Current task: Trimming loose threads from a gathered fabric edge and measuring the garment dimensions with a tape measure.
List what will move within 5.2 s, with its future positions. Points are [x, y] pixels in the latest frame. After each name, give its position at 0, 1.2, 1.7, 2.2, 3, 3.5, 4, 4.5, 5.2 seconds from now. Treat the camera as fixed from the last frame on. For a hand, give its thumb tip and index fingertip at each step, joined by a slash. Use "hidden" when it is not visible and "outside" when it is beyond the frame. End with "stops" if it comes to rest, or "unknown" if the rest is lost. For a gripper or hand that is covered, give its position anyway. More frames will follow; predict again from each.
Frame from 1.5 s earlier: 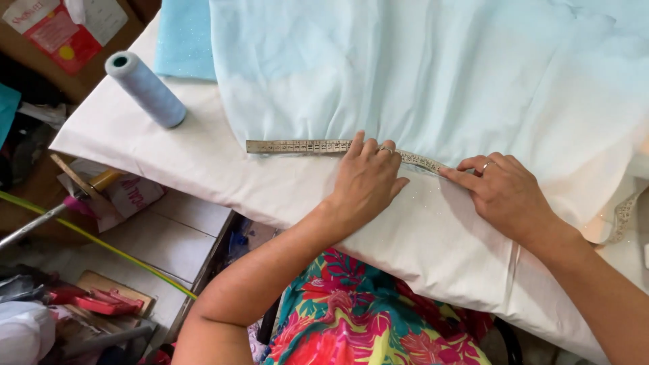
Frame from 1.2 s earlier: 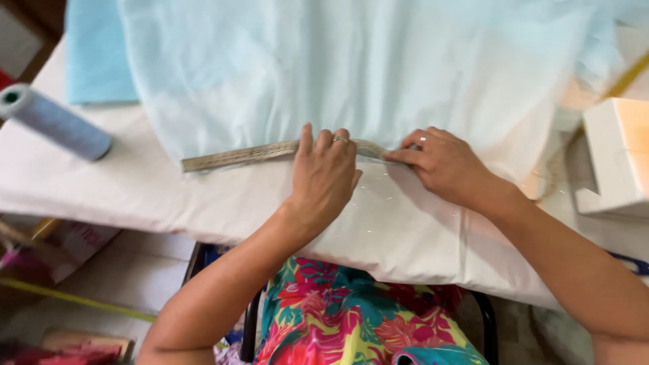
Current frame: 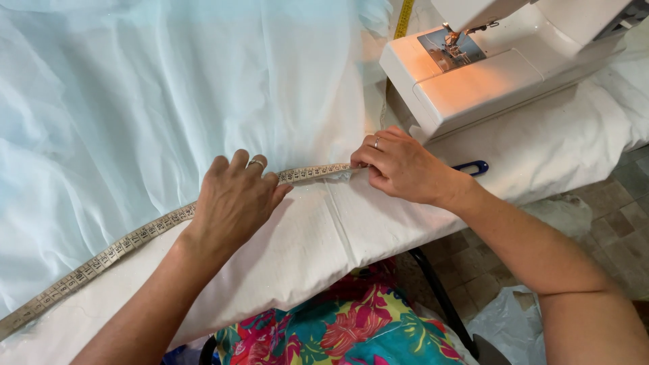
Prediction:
yellow and white tape measure: [314, 172] [373, 168] [349, 260] [458, 261] [615, 94] outside hidden hidden hidden
gathered pale blue sheer fabric: [172, 101] [172, 101] [172, 101] [172, 101] [172, 101] [172, 101] [172, 101] [172, 101] [131, 136]
left hand: [288, 186]/[261, 191] [357, 226]/[330, 160] [365, 361]/[339, 356] [427, 351]/[435, 322] unknown
right hand: [371, 162]/[364, 165] [370, 208]/[361, 215] unknown

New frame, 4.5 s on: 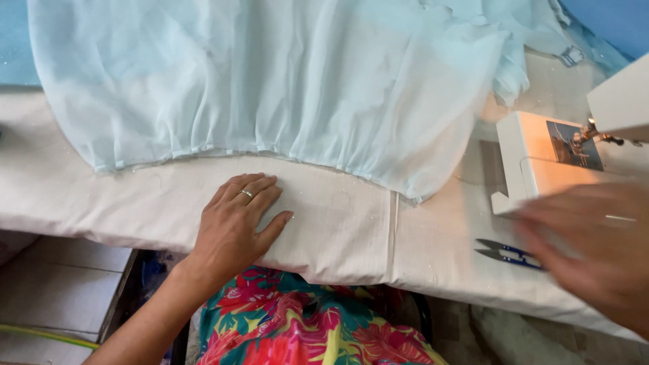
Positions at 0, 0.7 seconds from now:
left hand: [288, 212]/[278, 189] [197, 214]/[169, 166]
right hand: [473, 227]/[475, 215] [372, 169]/[358, 173]

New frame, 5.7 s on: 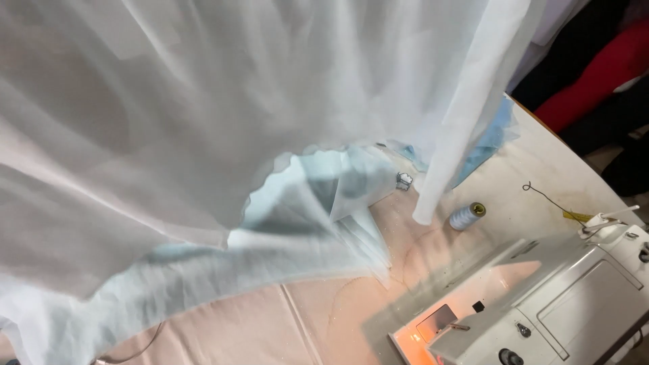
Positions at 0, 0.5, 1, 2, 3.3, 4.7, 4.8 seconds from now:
gathered pale blue sheer fabric: hidden [305, 81] [360, 78] [368, 117] [260, 186] stops
flat pale blue sheer fabric panel: [203, 274] [203, 274] [203, 274] [203, 274] [203, 274] [155, 259] [155, 257]

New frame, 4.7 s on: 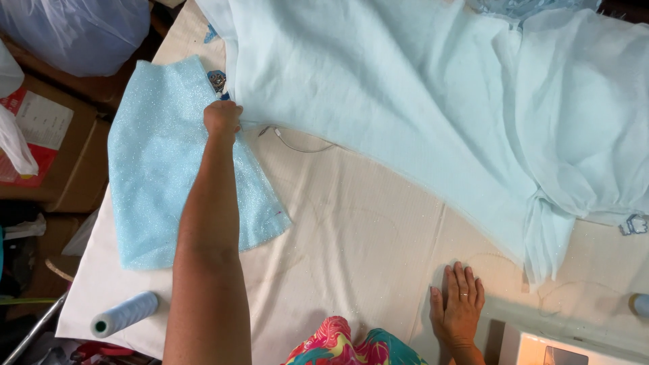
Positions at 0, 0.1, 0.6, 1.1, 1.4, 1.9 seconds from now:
flat pale blue sheer fabric panel: [370, 86] [372, 85] [376, 91] [374, 90] [377, 89] [395, 87]
left hand: [238, 109]/[236, 105] [240, 108]/[237, 103] [249, 98]/[243, 97] [248, 84]/[242, 86] [253, 45]/[254, 45] outside
right hand: [436, 290]/[450, 268] [436, 290]/[450, 267] [436, 290]/[450, 267] [436, 290]/[450, 267] [434, 288]/[448, 266] [409, 230]/[409, 217]

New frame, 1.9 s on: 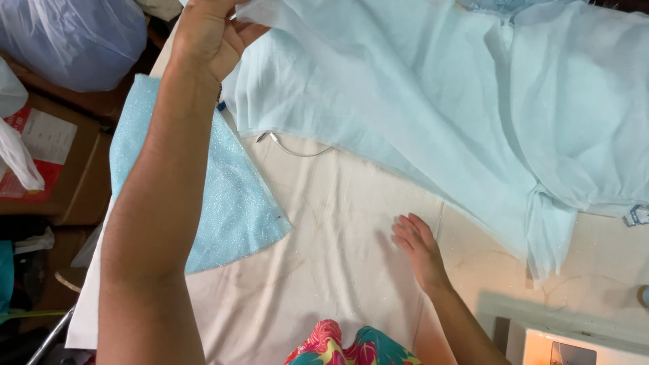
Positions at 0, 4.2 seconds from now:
flat pale blue sheer fabric panel: [390, 86] [341, 208]
right hand: [410, 228]/[410, 215] outside

